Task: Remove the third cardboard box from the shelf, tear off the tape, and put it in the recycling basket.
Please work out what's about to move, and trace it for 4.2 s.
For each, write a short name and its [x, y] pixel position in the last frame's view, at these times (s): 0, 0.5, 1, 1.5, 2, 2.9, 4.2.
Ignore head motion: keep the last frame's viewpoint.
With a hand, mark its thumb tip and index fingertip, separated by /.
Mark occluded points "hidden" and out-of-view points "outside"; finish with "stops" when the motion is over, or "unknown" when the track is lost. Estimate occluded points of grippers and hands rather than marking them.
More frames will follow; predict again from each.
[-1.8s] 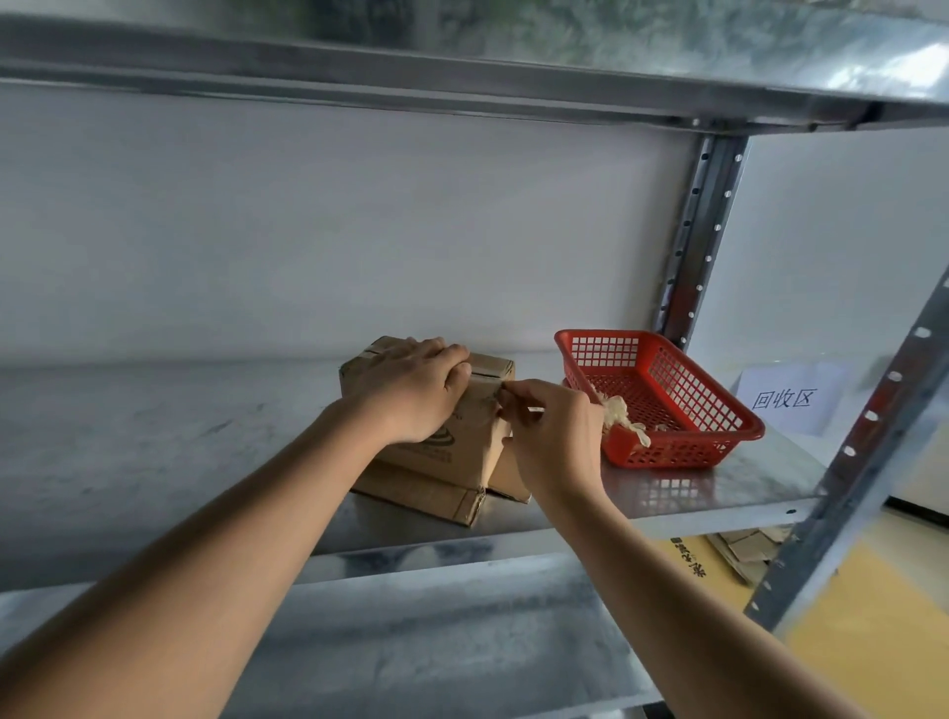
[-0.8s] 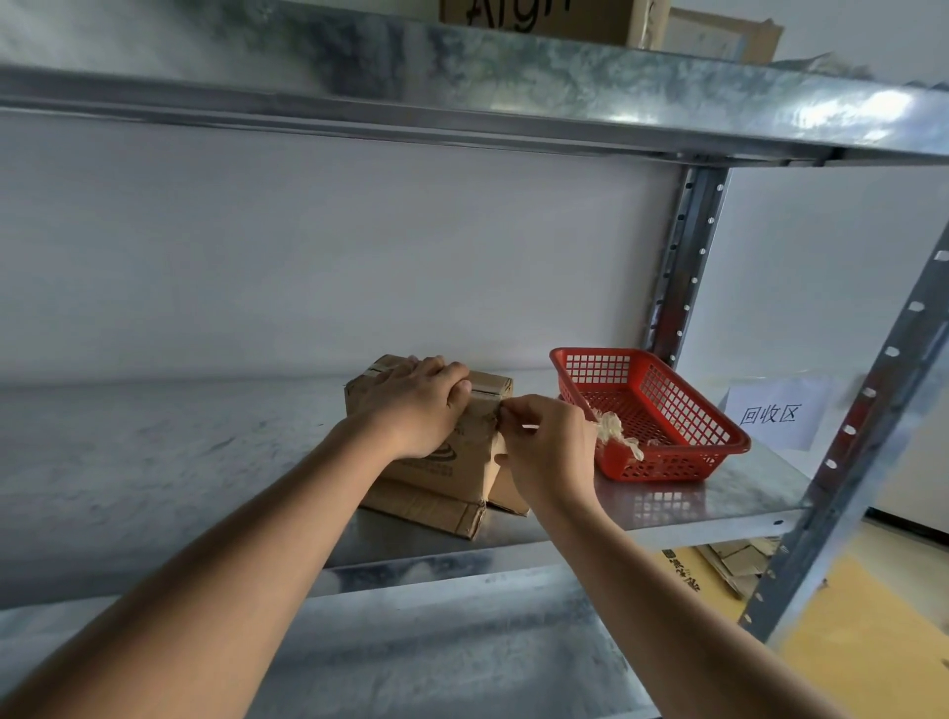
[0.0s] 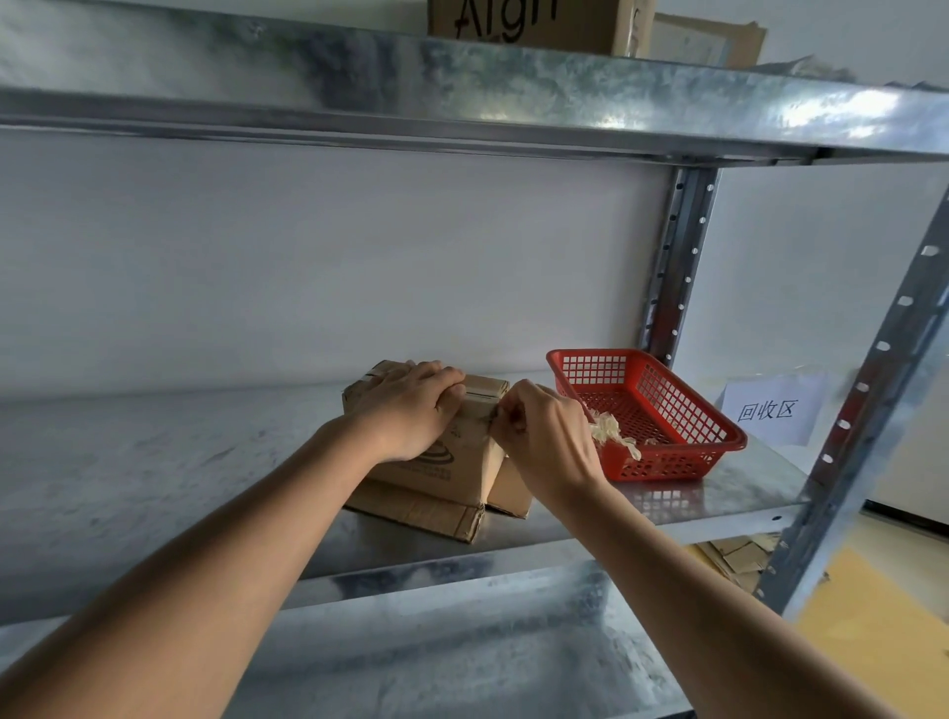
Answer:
small cardboard box with white shipping label: [439, 451] [439, 449] [435, 449] [434, 449] [422, 455] [344, 462] [324, 468]
strip of clear packing tape: [491, 406] [500, 403] [495, 410] [497, 382] [473, 381] [440, 354] [356, 387]
left hand: [458, 382]/[460, 372] [458, 382]/[460, 372] [458, 382]/[460, 371] [454, 383]/[463, 372] [442, 395]/[455, 376] [359, 432]/[338, 374] [339, 426]/[359, 380]
right hand: [502, 422]/[506, 424] [522, 409]/[510, 398] [507, 418]/[501, 410] [512, 372]/[510, 370] [486, 368]/[486, 368] [474, 341]/[467, 338] [391, 379]/[360, 387]

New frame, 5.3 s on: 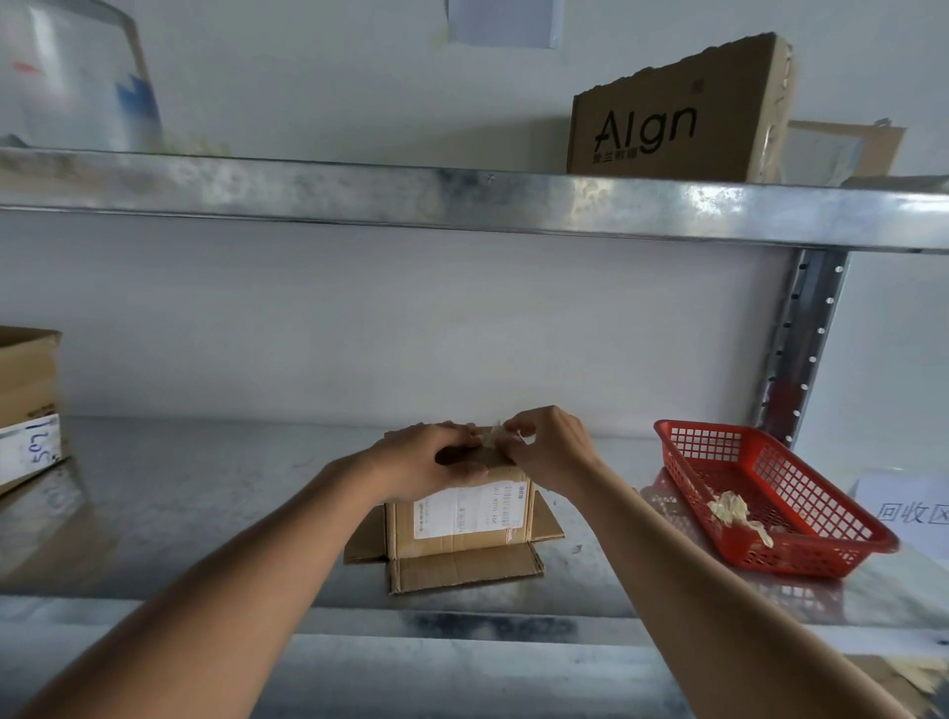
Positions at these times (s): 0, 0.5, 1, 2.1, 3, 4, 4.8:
small cardboard box with white shipping label: [460, 506] [459, 506] [459, 505] [448, 501] [589, 511] [611, 521] [589, 513]
strip of clear packing tape: [497, 437] [499, 439] [528, 438] [530, 471] [698, 477] [705, 507] hidden
left hand: [490, 468]/[485, 438] [487, 469]/[488, 437] [485, 468]/[485, 437] [514, 470]/[497, 424] [673, 494]/[645, 430] [691, 511]/[658, 438] [647, 501]/[608, 435]
right hand: [505, 436]/[504, 422] [515, 436]/[504, 440] [547, 448]/[537, 442] [548, 467]/[540, 471] [726, 441]/[723, 438] [733, 485]/[729, 469] [655, 458]/[649, 442]

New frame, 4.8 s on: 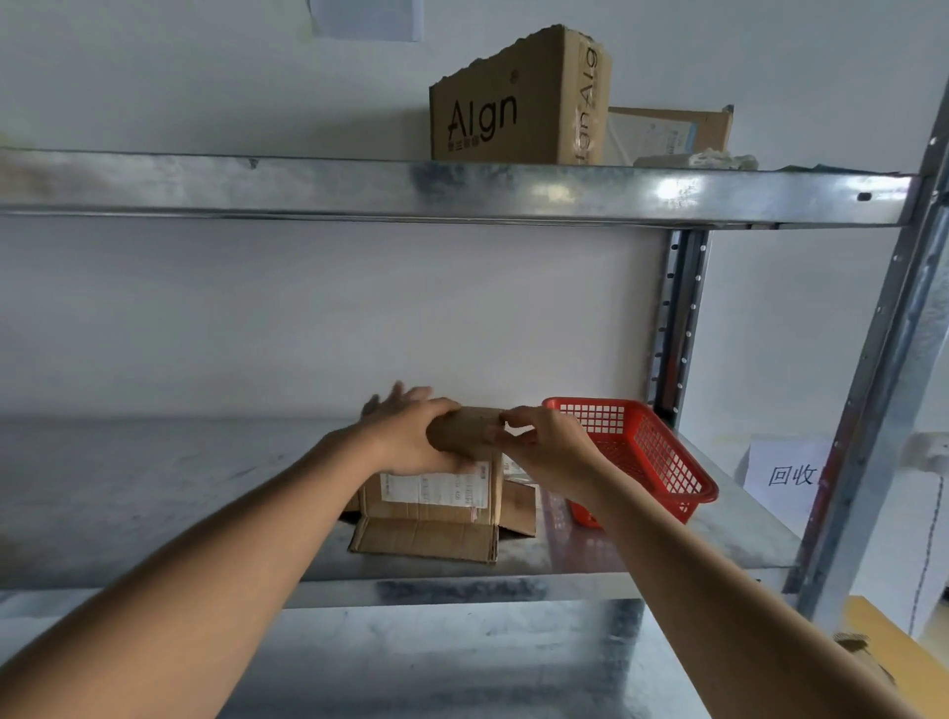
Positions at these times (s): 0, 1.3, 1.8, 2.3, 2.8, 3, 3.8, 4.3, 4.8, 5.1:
small cardboard box with white shipping label: [434, 482] [394, 429] [404, 423] [404, 425] [397, 424] [389, 431] [348, 475] [401, 539] [418, 669] outside
left hand: [480, 467]/[465, 409] [355, 407]/[383, 367] [346, 381]/[348, 368] [320, 376]/[358, 365] [352, 463]/[340, 348] [356, 424]/[303, 326] [326, 429]/[290, 379] [369, 514]/[348, 456] [384, 633]/[358, 550] outside/[466, 657]
right hand: [491, 427]/[498, 414] [460, 424]/[451, 377] [442, 409]/[473, 371] [452, 418]/[482, 373] [500, 397]/[482, 363] [495, 393]/[489, 360] [408, 455]/[461, 399] [460, 524]/[529, 466] [526, 683]/[557, 598] outside

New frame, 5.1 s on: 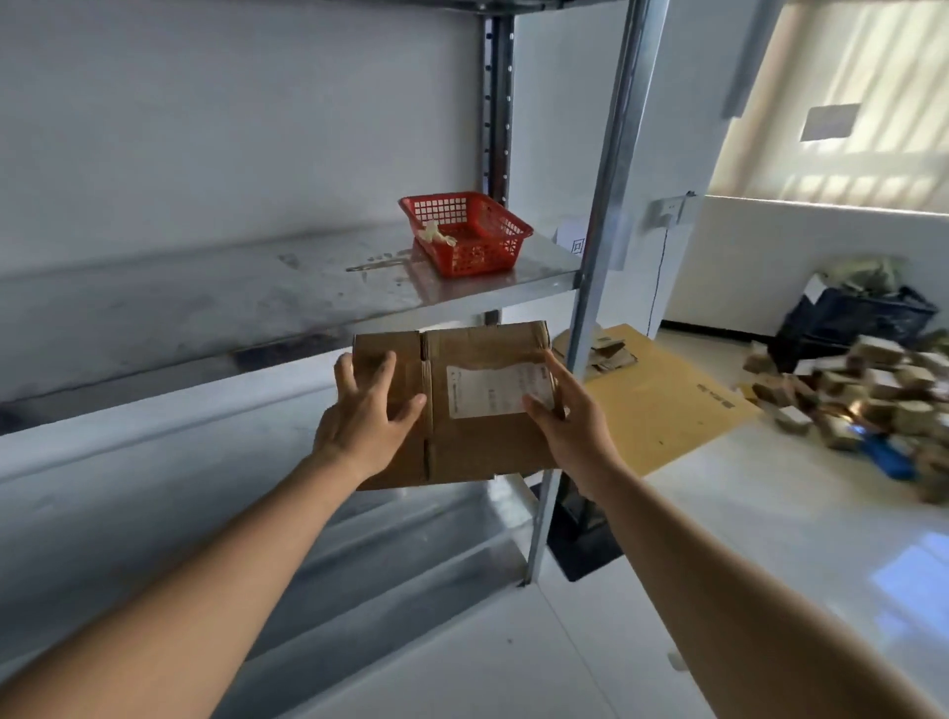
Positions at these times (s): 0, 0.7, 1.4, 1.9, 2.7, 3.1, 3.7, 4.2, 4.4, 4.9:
small cardboard box with white shipping label: [452, 405] [713, 439] [691, 365] [637, 340] [590, 355] [587, 359] [579, 359] stops
left hand: [422, 392]/[390, 349] [696, 414]/[679, 374] [681, 336]/[666, 316] [629, 315]/[613, 303] [595, 350]/[584, 337] [594, 354]/[584, 339] [594, 341]/[585, 332] [635, 299]/[617, 291] [658, 281]/[637, 270] [739, 250]/[709, 231]
right hand: [528, 400]/[545, 350] [793, 437]/[805, 404] [736, 353]/[744, 336] [666, 326]/[669, 306] [613, 338]/[610, 324] [604, 351]/[589, 339] [607, 335]/[597, 333] [644, 291]/[629, 287] [669, 273]/[651, 269] [757, 237]/[722, 225]

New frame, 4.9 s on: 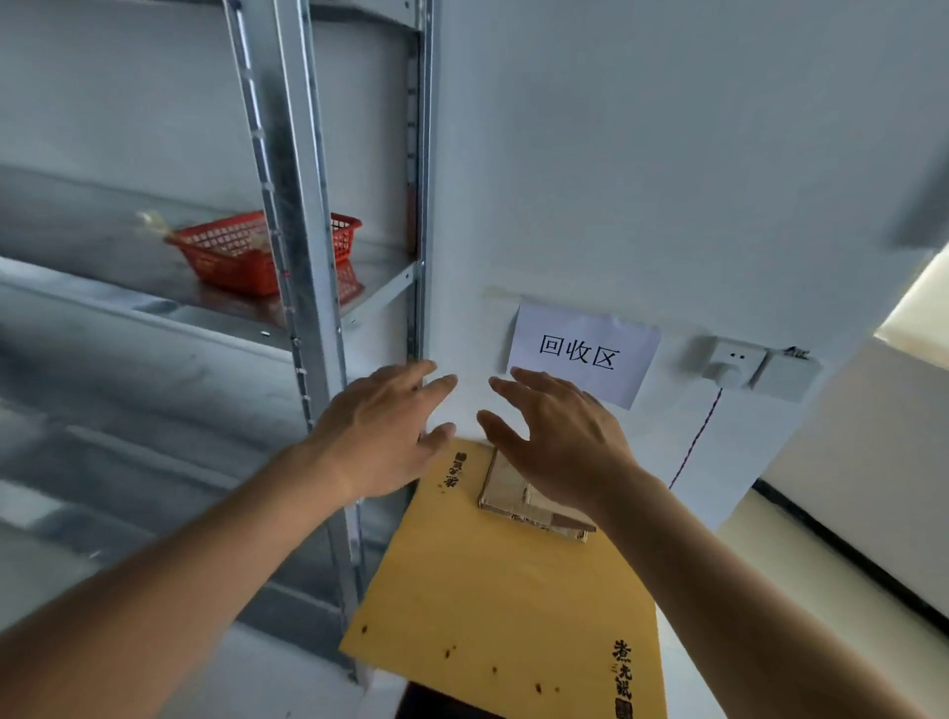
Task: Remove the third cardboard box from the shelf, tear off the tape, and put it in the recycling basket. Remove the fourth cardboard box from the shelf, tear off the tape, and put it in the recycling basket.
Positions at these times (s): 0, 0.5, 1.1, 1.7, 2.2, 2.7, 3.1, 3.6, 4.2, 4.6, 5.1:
left hand: [457, 418]/[454, 365] [147, 475]/[147, 390] outside outside outside outside outside outside outside outside outside
right hand: [480, 411]/[492, 370] [184, 476]/[220, 404] outside outside outside outside outside outside outside outside outside

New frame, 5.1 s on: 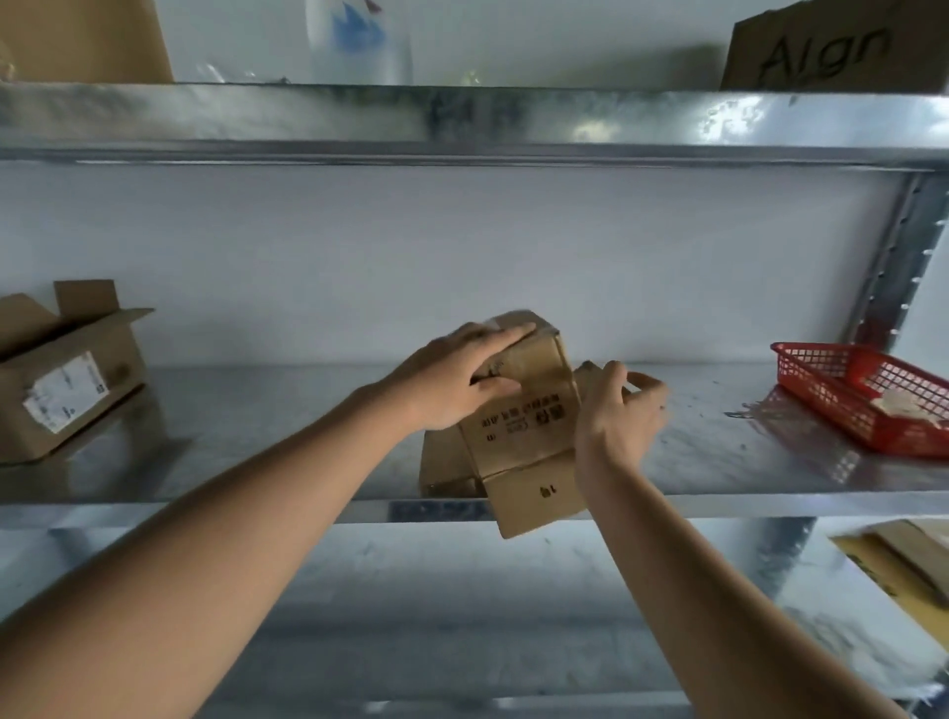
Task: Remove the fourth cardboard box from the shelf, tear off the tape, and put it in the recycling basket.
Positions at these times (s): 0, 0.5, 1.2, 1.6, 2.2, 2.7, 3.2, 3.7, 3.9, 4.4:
cardboard box with black Chinese print and barcode: [519, 418] [537, 427] [596, 413] [611, 412] [616, 410] stops
left hand: [519, 380]/[531, 319] [560, 422]/[552, 349] [621, 403]/[612, 337] [638, 403]/[628, 334] [654, 398]/[639, 337] [654, 401]/[638, 341] stops
right hand: [619, 374]/[625, 377] [592, 364]/[576, 377] [650, 397]/[651, 364] [676, 386]/[677, 365] [701, 382]/[701, 381] [703, 380]/[703, 380] [706, 381]/[704, 388] [698, 377]/[689, 370] [696, 383]/[688, 374] [714, 371]/[705, 376]

